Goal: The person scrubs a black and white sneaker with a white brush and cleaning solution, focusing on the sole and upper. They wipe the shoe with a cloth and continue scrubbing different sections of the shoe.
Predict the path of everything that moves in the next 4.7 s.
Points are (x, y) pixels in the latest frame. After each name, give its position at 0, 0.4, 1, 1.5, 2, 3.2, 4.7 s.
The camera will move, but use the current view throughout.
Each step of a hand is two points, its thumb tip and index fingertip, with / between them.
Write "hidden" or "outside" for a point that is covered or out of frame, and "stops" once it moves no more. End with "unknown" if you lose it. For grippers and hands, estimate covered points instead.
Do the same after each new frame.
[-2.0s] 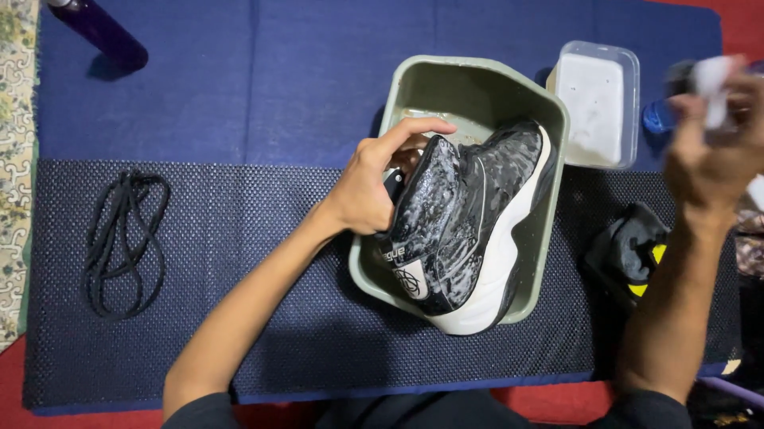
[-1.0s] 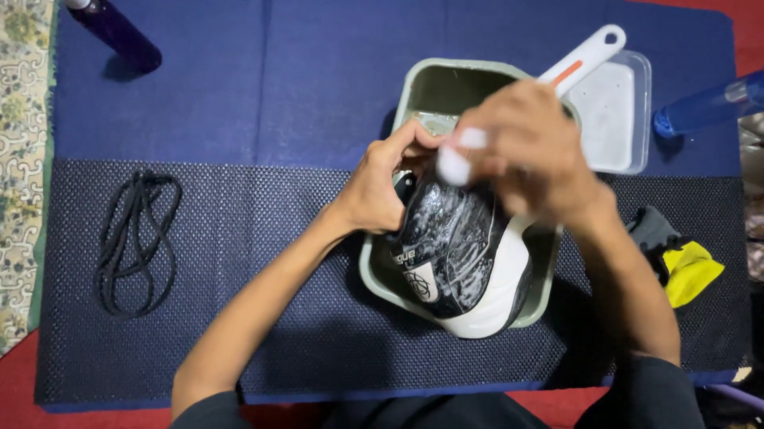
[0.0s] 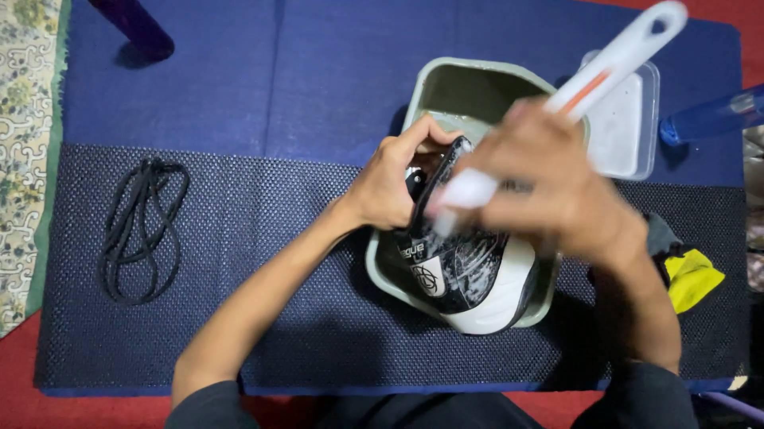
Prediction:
black and white sneaker: (475, 244) (477, 235) (475, 179) (475, 201) (480, 220) (486, 231) (471, 191)
white brush with orange stripe: (561, 113) (565, 108) (515, 163) (500, 225) (575, 276) (579, 350) (540, 169)
right hand: (445, 222)/(451, 218) (499, 201)/(471, 193) (408, 247)/(393, 249) (409, 300)/(377, 289) (440, 333)/(405, 316) (450, 373)/(408, 338) (443, 270)/(414, 267)

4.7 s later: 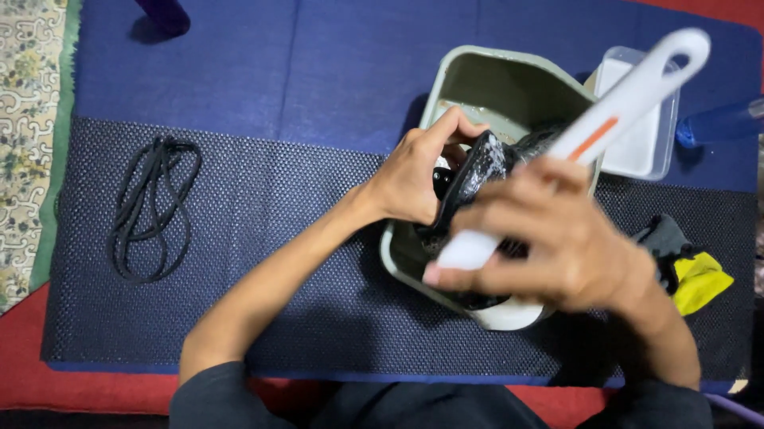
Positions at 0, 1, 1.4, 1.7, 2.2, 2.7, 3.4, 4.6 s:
black and white sneaker: (492, 179) (507, 223) (504, 223) (505, 225) (504, 229) (501, 225) stops
white brush with orange stripe: (573, 155) (581, 91) (579, 94) (571, 105) (569, 114) (594, 139) (614, 129) (600, 109)
left hand: (483, 216)/(472, 146) (480, 199)/(475, 141) (480, 200)/(474, 138) (484, 192)/(477, 134) (484, 196)/(476, 132) stops
right hand: (467, 255)/(435, 251) (505, 142)/(491, 142) (505, 171)/(495, 170) (506, 168)/(503, 148) (515, 174)/(502, 176) (525, 220)/(475, 223) (564, 244)/(511, 235) (534, 177)/(526, 167)

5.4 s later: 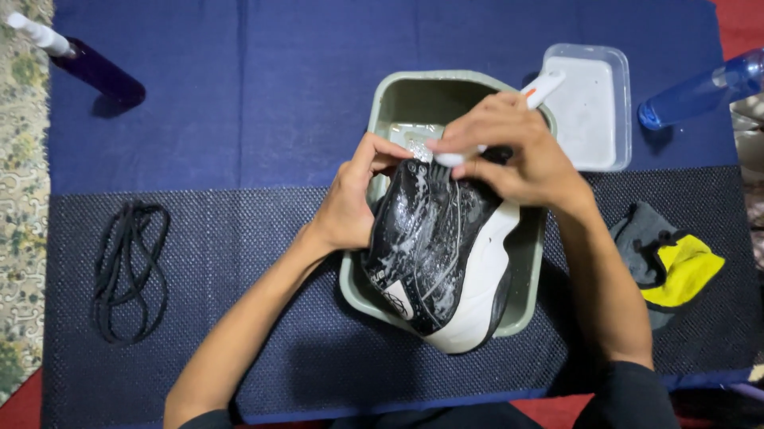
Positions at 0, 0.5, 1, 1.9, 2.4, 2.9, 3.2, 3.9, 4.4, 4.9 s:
black and white sneaker: (444, 244) (443, 245) (444, 243) (436, 254) (442, 255) (428, 220) (435, 231) (453, 238) stops
white brush with orange stripe: (499, 119) (495, 124) (490, 116) (469, 101) (434, 153) (454, 161) (502, 196) (527, 197) (539, 213) (562, 202)
right hand: (446, 185)/(437, 163) (443, 189)/(431, 167) (435, 184)/(429, 164) (424, 166)/(390, 185) (404, 248)/(379, 260) (375, 302)/(377, 297) (445, 320)/(421, 304) (487, 272)/(477, 289) (460, 340)/(460, 330) (440, 341)/(474, 328)

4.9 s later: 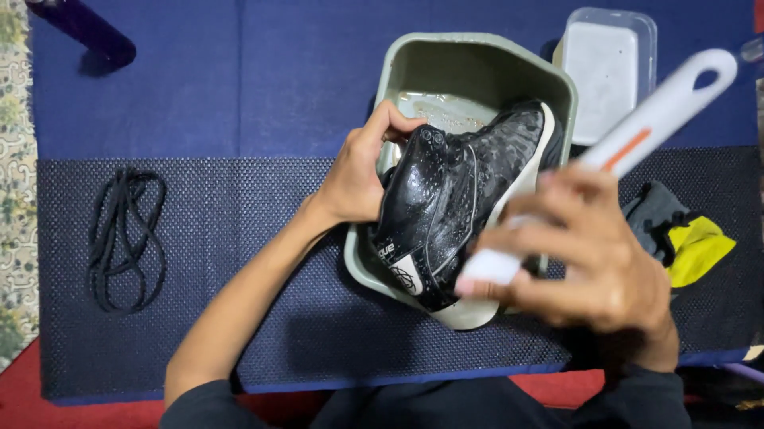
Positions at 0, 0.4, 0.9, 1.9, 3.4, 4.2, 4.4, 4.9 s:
white brush with orange stripe: (593, 175) (571, 215) (586, 170) (557, 152) (708, 149) (648, 126) (640, 125) (633, 116)
right hand: (451, 320)/(488, 308) (449, 329)/(439, 328) (479, 332)/(468, 284) (523, 259)/(482, 263) (603, 129)/(637, 102) (616, 131)/(626, 118) (620, 132)/(624, 118) (622, 127)/(624, 111)

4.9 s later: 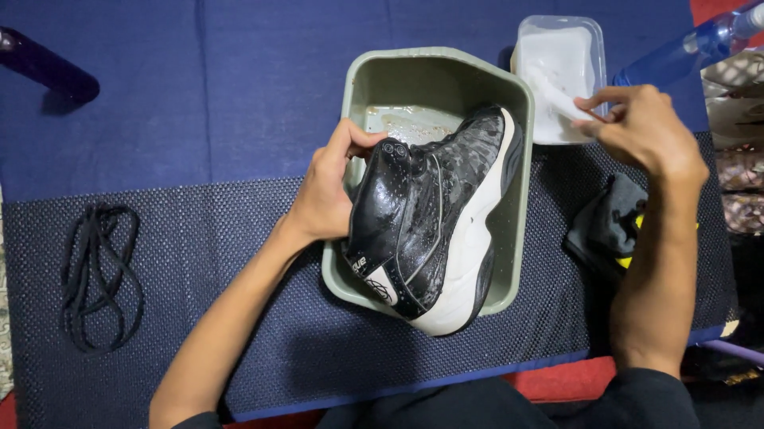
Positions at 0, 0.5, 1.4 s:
white brush with orange stripe: (585, 113) (605, 83) hidden
right hand: (576, 124)/(577, 109) (605, 107)/(605, 77) unknown

